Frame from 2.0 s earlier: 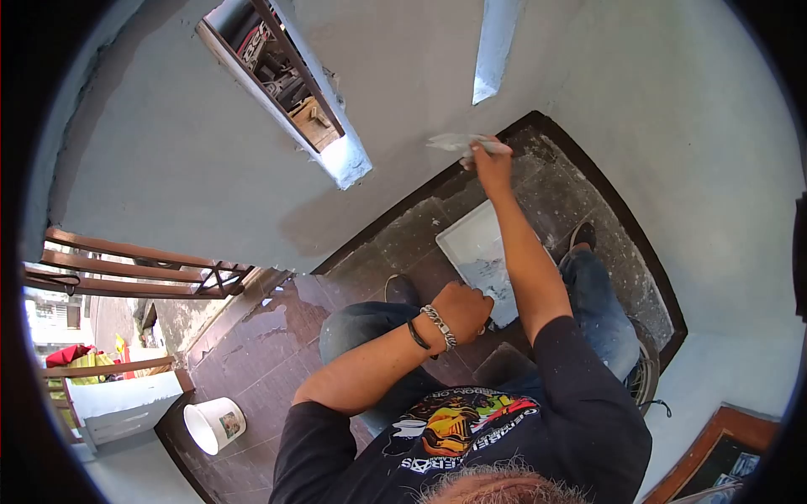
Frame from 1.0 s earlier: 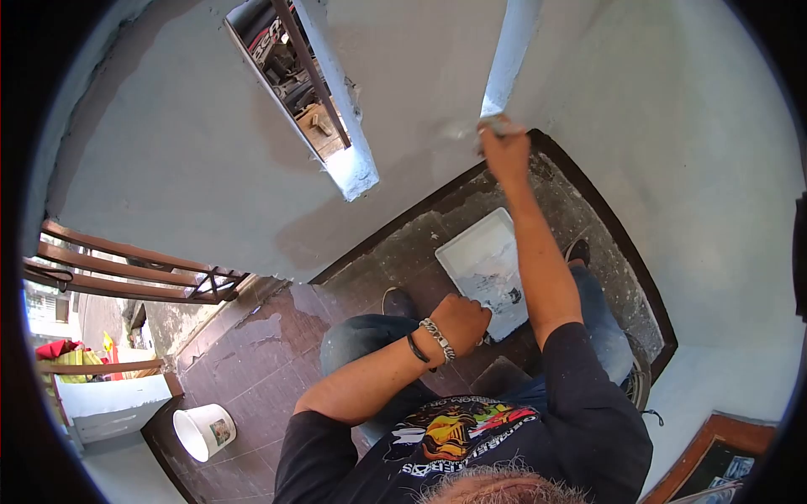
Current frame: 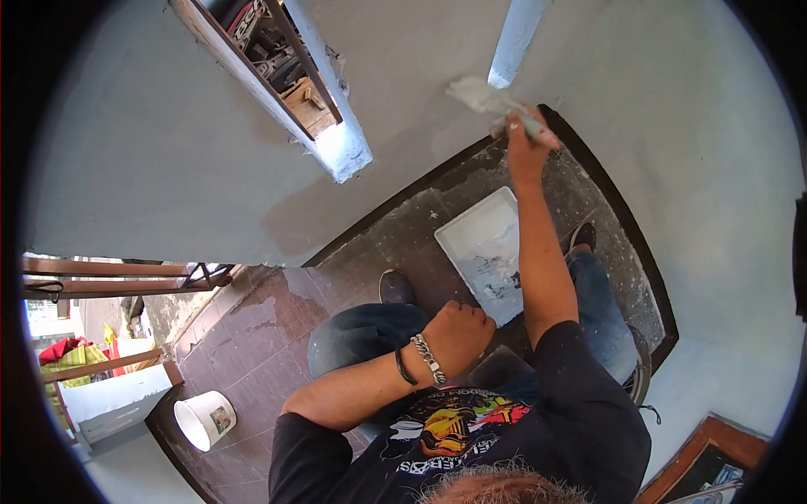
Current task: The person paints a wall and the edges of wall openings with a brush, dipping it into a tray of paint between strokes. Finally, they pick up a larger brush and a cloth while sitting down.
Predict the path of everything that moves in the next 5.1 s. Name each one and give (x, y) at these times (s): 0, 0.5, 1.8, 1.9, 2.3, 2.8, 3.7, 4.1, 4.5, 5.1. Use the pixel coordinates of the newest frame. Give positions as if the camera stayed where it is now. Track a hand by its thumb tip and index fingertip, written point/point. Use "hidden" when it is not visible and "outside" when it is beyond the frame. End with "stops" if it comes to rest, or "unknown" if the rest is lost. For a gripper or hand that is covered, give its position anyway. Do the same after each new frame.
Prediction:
paint-covered flat paintbrush: (501, 106) (531, 14) (471, 83) (461, 126) (520, 53) outside outside outside outside (490, 11)
right hand: (507, 116)/(506, 109) (541, 16)/(537, 13) (481, 104)/(479, 87) (472, 141)/(469, 129) (531, 58)/(525, 51) outside outside outside outside (511, 33)/(505, 18)

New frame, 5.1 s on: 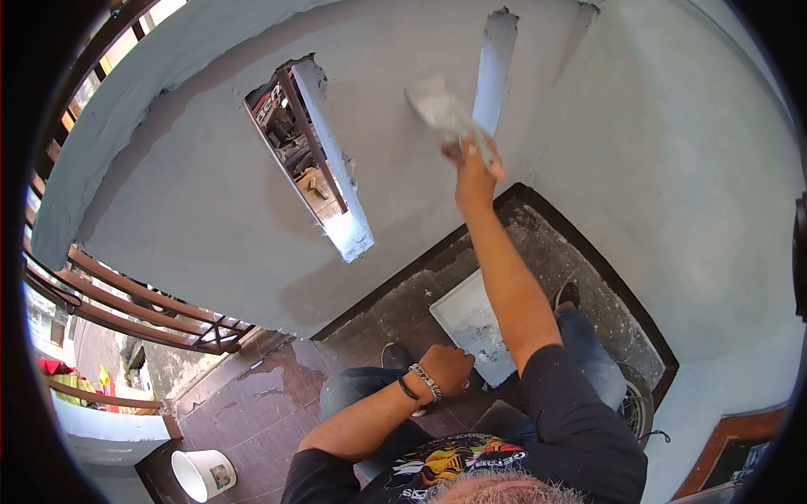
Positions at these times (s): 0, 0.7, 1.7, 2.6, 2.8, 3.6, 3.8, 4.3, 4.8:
paint-covered flat paintbrush: (454, 121) (484, 142) (483, 194) (493, 183) (503, 126) (502, 139) (470, 200) (480, 161) (466, 182)
right hand: (469, 136)/(465, 123) (496, 153)/(494, 148) (486, 198)/(485, 192) (495, 194)/(498, 183) (500, 147)/(507, 131) (514, 155)/(510, 139) (476, 209)/(475, 201) (486, 159)/(481, 158) (478, 195)/(479, 187)

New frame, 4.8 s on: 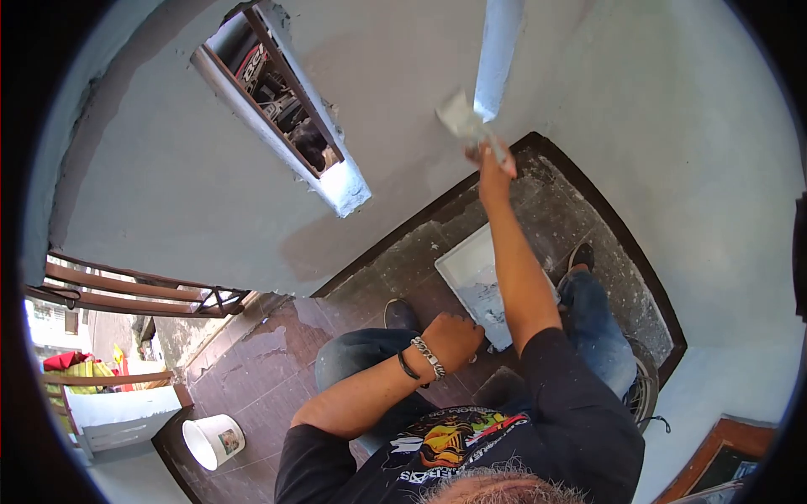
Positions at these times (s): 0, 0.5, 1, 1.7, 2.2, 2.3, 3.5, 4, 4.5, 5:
paint-covered flat paintbrush: (474, 129) (469, 160) (470, 123) outside (481, 34) (473, 108) (470, 53) (494, 265) (506, 278) (494, 279)
left hand: (469, 356)/(470, 335) (466, 358)/(469, 336) (468, 358)/(468, 339) (461, 352)/(461, 331) (464, 353)/(460, 333) (464, 352)/(461, 332) (464, 351)/(462, 332) (479, 367)/(480, 349) (509, 379)/(512, 365) (497, 370)/(499, 356)
right hand: (488, 143)/(490, 134) (478, 165)/(475, 159) (484, 134)/(479, 124) (539, 18)/(531, 12) (504, 55)/(498, 44) (488, 125)/(487, 113) (493, 65)/(482, 58) (495, 264)/(494, 261) (506, 283)/(506, 277) (493, 285)/(493, 279)

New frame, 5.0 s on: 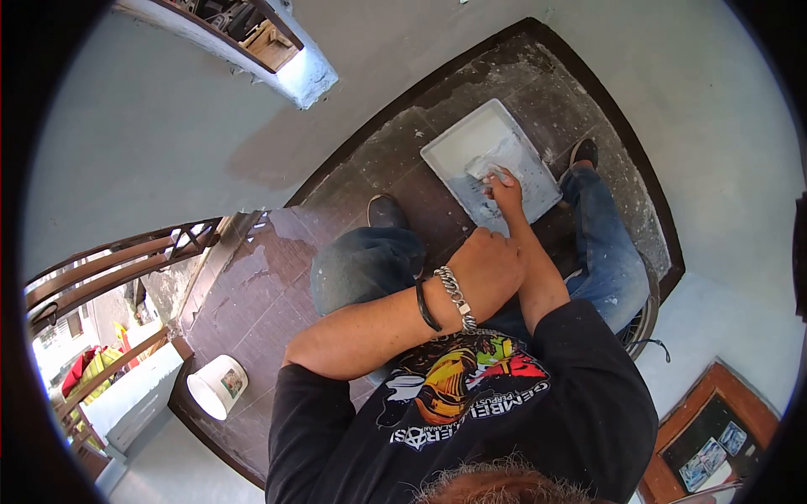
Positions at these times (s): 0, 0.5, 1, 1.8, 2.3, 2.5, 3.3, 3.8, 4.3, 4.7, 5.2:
paint-covered flat paintbrush: (489, 169) (478, 176) (479, 176) (493, 185) (504, 183) (478, 122) (439, 79) (439, 80) (466, 54) (436, 104) (421, 104)
left hand: (504, 282)/(506, 264) (500, 274)/(500, 258) (499, 267)/(501, 254) (498, 277)/(503, 258) (492, 285)/(499, 263) (483, 288)/(495, 264) (476, 270)/(486, 252) stops
right hand: (489, 176)/(488, 170) (483, 197)/(475, 186) (481, 195)/(475, 182) (501, 204)/(503, 201) (511, 195)/(507, 199) (487, 139)/(483, 147) (444, 88)/(444, 94) (446, 89)/(444, 97) (477, 70)/(473, 78) (442, 114)/(443, 121) (422, 114)/(426, 120)

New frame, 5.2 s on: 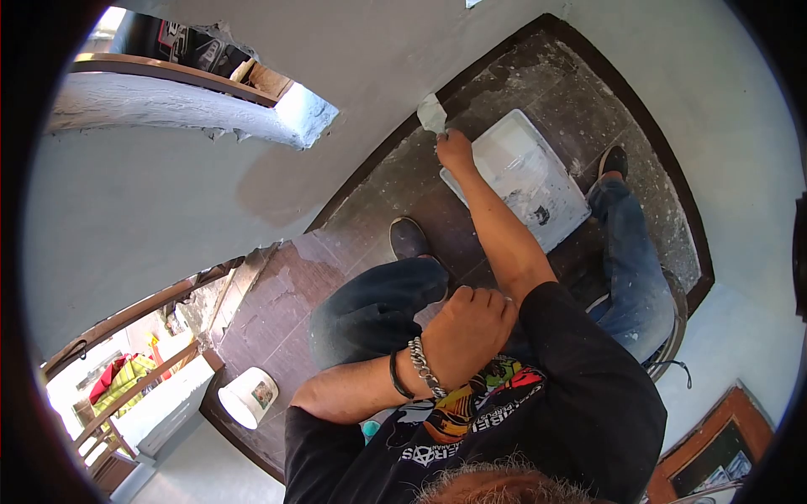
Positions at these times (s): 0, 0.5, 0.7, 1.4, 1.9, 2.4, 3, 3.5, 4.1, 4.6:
paint-covered flat paintbrush: (436, 122) (455, 126) (446, 129) (430, 132) (421, 138) (409, 148) (391, 166) (415, 158) (460, 103) (441, 120)
right hand: (438, 134)/(443, 139) (462, 140)/(462, 146) (454, 142)/(455, 148) (434, 144)/(436, 150) (426, 150)/(429, 155) (416, 159)/(420, 165) (398, 178)/(402, 182) (426, 173)/(421, 178) (463, 116)/(462, 123) (447, 133)/(448, 137)

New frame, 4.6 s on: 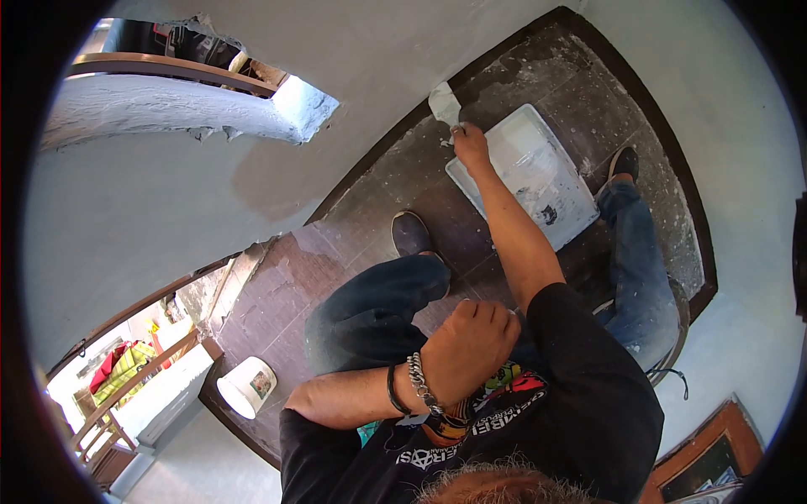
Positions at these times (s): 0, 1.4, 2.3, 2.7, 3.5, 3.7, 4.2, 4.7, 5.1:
paint-covered flat paintbrush: (449, 112) (385, 166) (453, 94) (443, 91) (494, 110) (498, 88) (461, 97) (431, 123) (395, 163)
left hand: (491, 344)/(504, 319) (491, 342)/(503, 317) (500, 341)/(511, 322) (513, 346)/(522, 328) (500, 349)/(514, 321) (492, 336)/(511, 297) (498, 324)/(515, 279) (496, 326)/(513, 283) (495, 316)/(505, 285)
right hand: (454, 127)/(455, 131) (396, 182)/(398, 187) (460, 112)/(460, 119) (448, 106)/(452, 112) (495, 133)/(494, 129) (500, 110)/(501, 105) (460, 123)/(465, 114) (433, 149)/(437, 139) (403, 188)/(405, 179)

